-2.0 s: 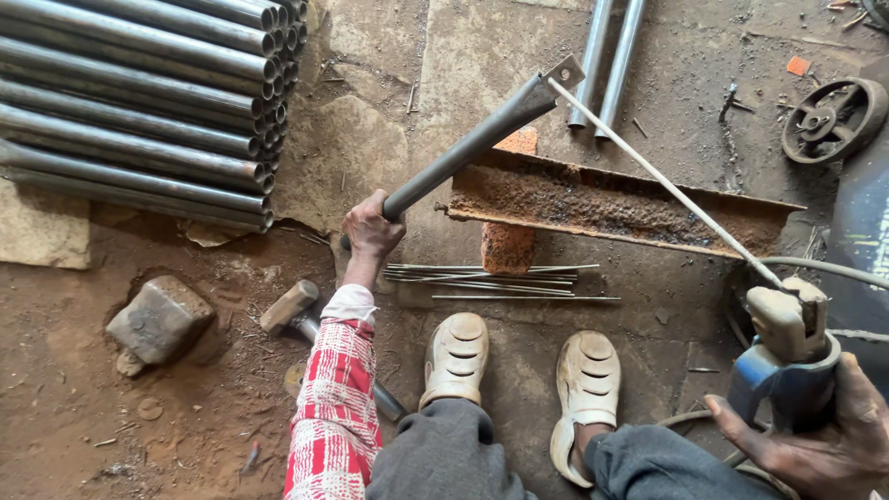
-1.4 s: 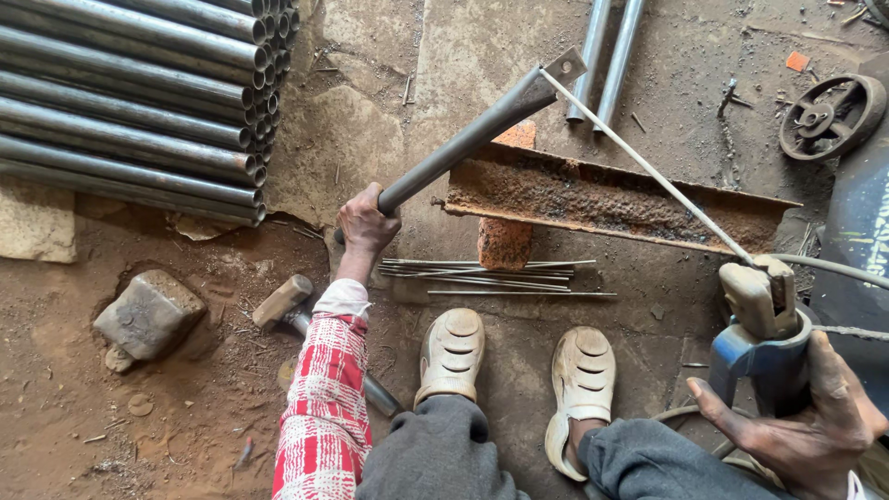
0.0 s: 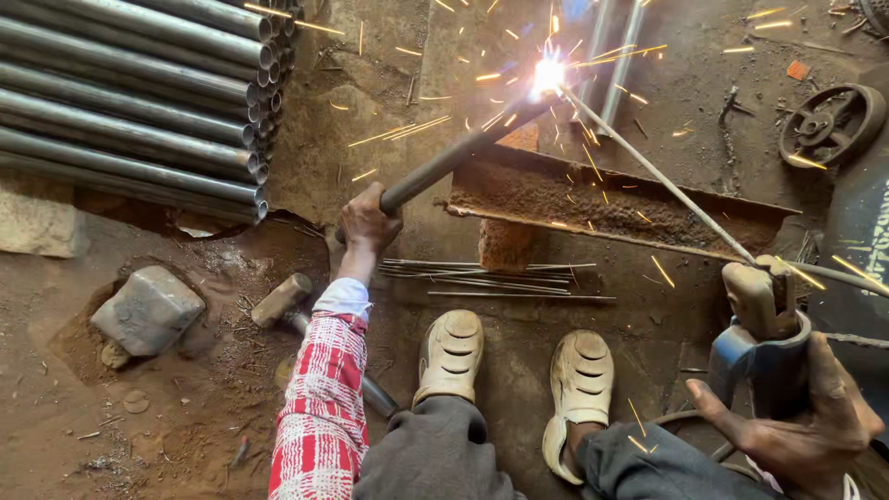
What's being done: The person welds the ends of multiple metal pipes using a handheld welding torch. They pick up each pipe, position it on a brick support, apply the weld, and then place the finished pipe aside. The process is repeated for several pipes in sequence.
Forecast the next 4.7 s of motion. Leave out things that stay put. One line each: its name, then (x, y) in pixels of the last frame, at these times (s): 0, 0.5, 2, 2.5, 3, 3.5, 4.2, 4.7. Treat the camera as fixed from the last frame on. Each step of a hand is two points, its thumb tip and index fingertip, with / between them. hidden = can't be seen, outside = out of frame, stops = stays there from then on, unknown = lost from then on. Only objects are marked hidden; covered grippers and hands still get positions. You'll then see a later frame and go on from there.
blue welding electrode holder with rod: (763, 335) (766, 339) (766, 334) (768, 339) (767, 340) (767, 340) (797, 349) (773, 340)
left hand: (394, 196)/(385, 196) (393, 198)/(384, 199) (395, 198)/(385, 197) (393, 196)/(383, 198) (394, 198)/(384, 198) (393, 195)/(384, 197) (389, 218)/(385, 202) (405, 198)/(390, 188)
right hand: (699, 384)/(814, 335) (701, 390)/(816, 334) (701, 386)/(817, 330) (705, 393)/(818, 335) (701, 392)/(817, 336) (703, 389)/(816, 334) (722, 411)/(831, 334) (703, 390)/(823, 330)

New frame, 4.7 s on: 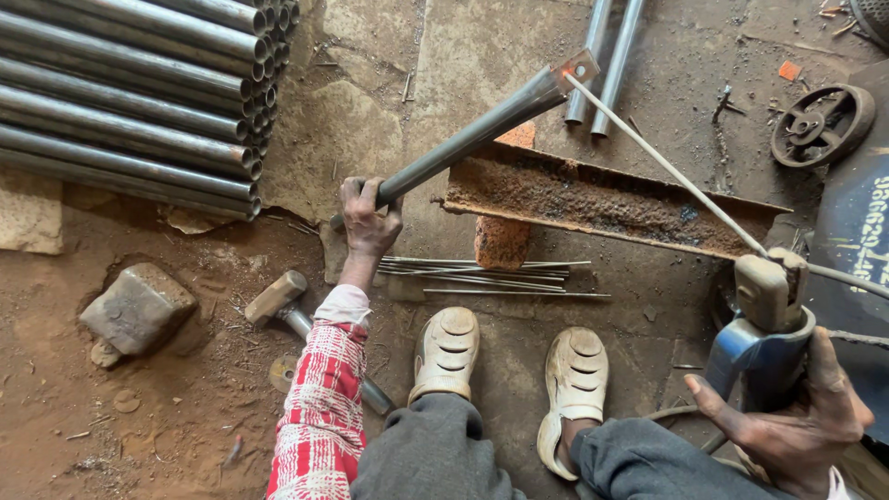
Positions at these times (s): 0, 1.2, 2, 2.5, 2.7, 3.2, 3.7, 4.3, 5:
blue welding electrode holder with rod: (765, 332) (749, 316) (748, 315) (746, 312) (747, 311) (748, 316) (750, 317) (747, 319) (819, 336)
right hand: (696, 382)/(815, 322) (685, 369)/(795, 307) (685, 372)/(794, 309) (686, 371)/(793, 307) (685, 370)/(792, 311) (687, 373)/(794, 314) (686, 374)/(795, 314) (689, 373)/(790, 312) (702, 373)/(801, 319)

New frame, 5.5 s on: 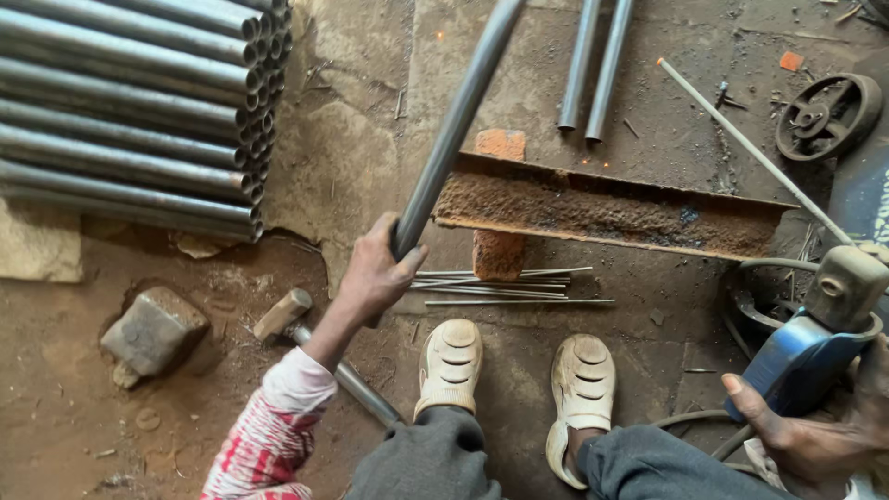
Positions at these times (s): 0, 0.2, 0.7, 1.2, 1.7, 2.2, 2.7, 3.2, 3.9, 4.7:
blue welding electrode holder with rod: (822, 333) (834, 330) (826, 376) (810, 355) (767, 342) (778, 343) (790, 345) (803, 346) (769, 346) (763, 328)
steel pipe with flattened end: (457, 122) (498, 54) (562, 2) (565, 26) (578, 45) stops
steel pipe with flattened end: hidden hidden hidden hidden hidden (102, 70) (92, 98) (424, 139) (463, 163) (464, 163)
left hand: (425, 247)/(405, 229) (476, 135)/(454, 121) (549, 51)/(526, 43) (549, 80)/(537, 68) (429, 34)/(411, 28) (202, 71)/(189, 97) (172, 108)/(164, 120) (366, 230)/(358, 236) (382, 209)/(380, 212) (391, 212)/(382, 212)
right hand: (731, 377)/(823, 339) (744, 370)/(832, 336) (747, 415)/(807, 381) (756, 381)/(799, 365) (718, 361)/(747, 349) unknown

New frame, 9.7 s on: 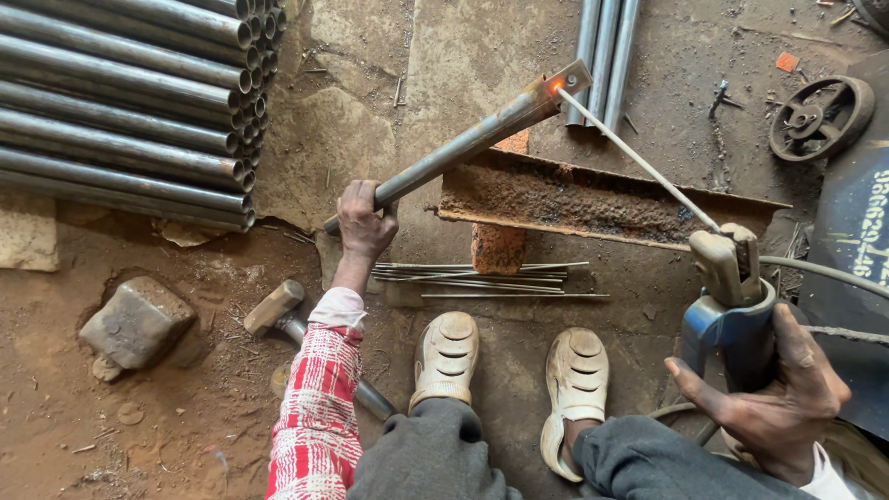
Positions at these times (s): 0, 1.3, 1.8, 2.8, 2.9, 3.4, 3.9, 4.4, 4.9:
blue welding electrode holder with rod: (732, 307) (716, 295) (716, 297) (716, 296) (716, 296) (712, 295) (708, 294) (710, 294) (779, 307)
steel pipe with flattened end: (460, 149) (453, 153) (452, 154) (452, 152) (452, 152) (447, 159) (445, 159) (448, 161) (453, 156)
right hand: (677, 363)/(776, 302) (666, 358)/(757, 293) (667, 359)/(757, 296) (667, 359)/(759, 295) (667, 358)/(759, 296) (664, 356)/(757, 287) (664, 357)/(750, 287) (664, 356)/(755, 290) (701, 356)/(809, 298)

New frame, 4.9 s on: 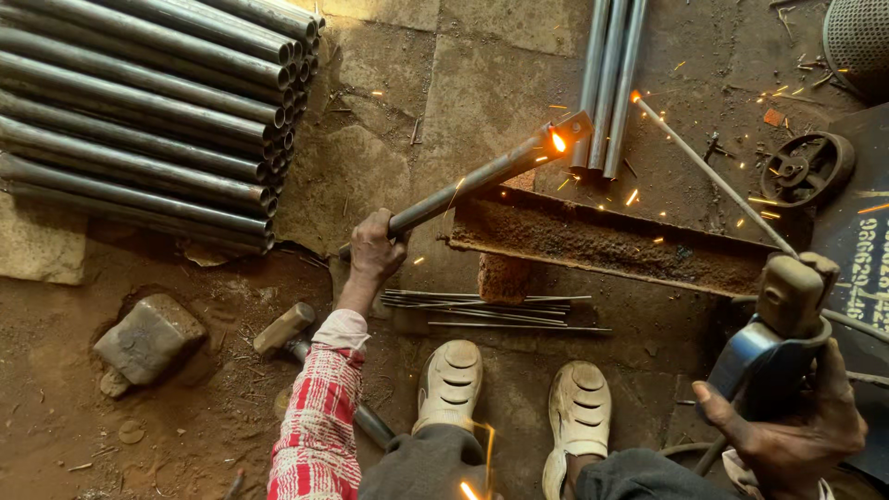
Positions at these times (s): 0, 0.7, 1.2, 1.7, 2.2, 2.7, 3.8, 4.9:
blue welding electrode holder with rod: (776, 339) (795, 340) (799, 369) (780, 354) (767, 356) (754, 359) (705, 328) (702, 314)
steel pipe with flattened end: (464, 186) (548, 32) (564, 52) (585, 47) stops
steel pipe with flattened end: hidden hidden hidden hidden (126, 25) (131, 101) (463, 191) (466, 187)
left hand: (408, 227)/(393, 225) (540, 85)/(519, 78) (548, 107)/(532, 76) (426, 47)/(401, 39) (222, 39)/(210, 56) (270, 194)/(242, 193) (397, 227)/(389, 230) (397, 226)/(390, 227)
right hand: (704, 385)/(805, 331) (731, 390)/(826, 335) (742, 419)/(798, 363) (697, 364)/(742, 305) (671, 354)/(718, 296) (672, 351)/(722, 299) (666, 385)/(745, 325) (662, 375)/(741, 307)

